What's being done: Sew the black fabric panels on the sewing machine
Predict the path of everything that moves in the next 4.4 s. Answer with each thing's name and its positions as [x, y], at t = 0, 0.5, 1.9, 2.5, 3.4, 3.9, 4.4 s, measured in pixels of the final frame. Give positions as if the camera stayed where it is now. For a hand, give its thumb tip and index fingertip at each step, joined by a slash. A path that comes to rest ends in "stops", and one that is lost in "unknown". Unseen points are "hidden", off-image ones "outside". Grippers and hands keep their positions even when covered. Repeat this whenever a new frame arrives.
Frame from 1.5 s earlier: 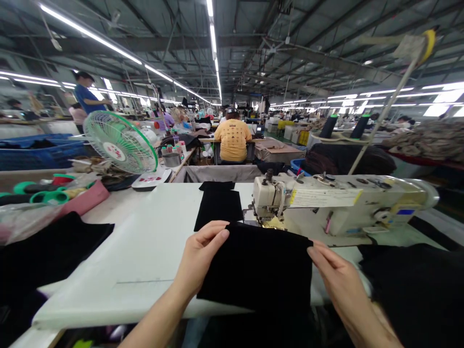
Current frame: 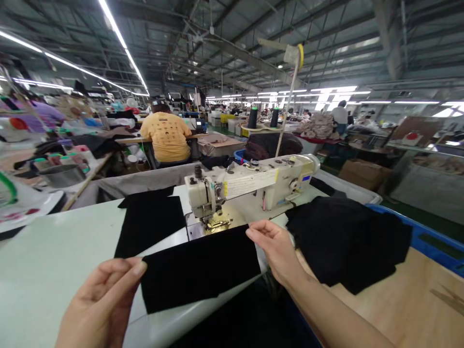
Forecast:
black fabric panel: [201, 267] [148, 293] [180, 284] [177, 260] [167, 230] [157, 243] [168, 247]
black fabric panel: [150, 218] [150, 218] [150, 218] [150, 218] [150, 218] [150, 218] [144, 207]
left hand: [147, 270]/[126, 271] [97, 255]/[72, 260] [200, 232]/[198, 224] [206, 286]/[216, 273] [200, 235]/[203, 225] [189, 242]/[195, 239] [188, 221]/[192, 213]
right hand: [246, 232]/[249, 231] [234, 278]/[237, 267] [227, 296]/[218, 300] [222, 278]/[213, 280] [218, 248]/[209, 244] [206, 258]/[199, 251] [206, 258]/[206, 262]

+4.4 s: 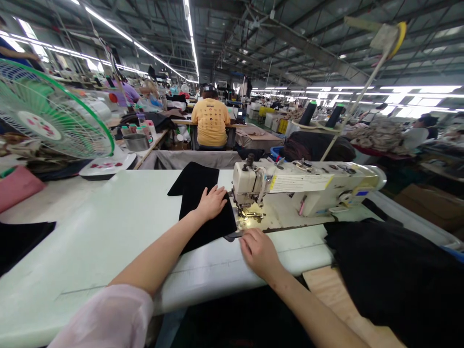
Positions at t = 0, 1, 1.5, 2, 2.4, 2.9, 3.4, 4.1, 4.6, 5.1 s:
black fabric panel: hidden [406, 264] [408, 268] [411, 271] [388, 280] [297, 267] [286, 282] [291, 259] [298, 213] [238, 296]
right hand: [241, 239]/[239, 242] [357, 256]/[356, 249] [382, 254]/[380, 255] [423, 249]/[422, 249] [386, 269]/[381, 268] [264, 281]/[294, 225] [296, 233]/[287, 205] [305, 232]/[303, 209] [437, 232]/[437, 220] [294, 313]/[302, 332]

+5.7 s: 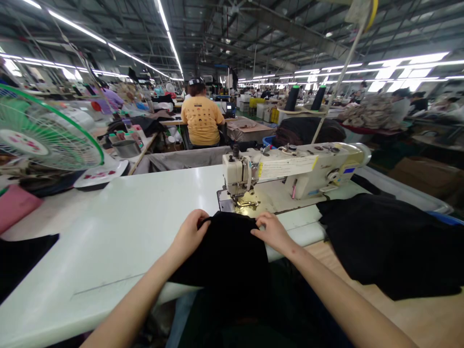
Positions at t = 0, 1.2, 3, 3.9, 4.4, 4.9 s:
black fabric panel: [226, 256] [237, 239] [201, 246] [216, 245] [215, 244] [214, 230]
left hand: [207, 223]/[207, 224] [199, 215]/[196, 217] [195, 183]/[194, 181] [230, 204]/[230, 201] [230, 202]/[230, 197] [236, 257]/[247, 248]
right hand: [252, 231]/[259, 231] [281, 211]/[282, 209] [256, 258]/[253, 255] [259, 258]/[254, 263] [258, 259]/[251, 261] [257, 253]/[245, 248]

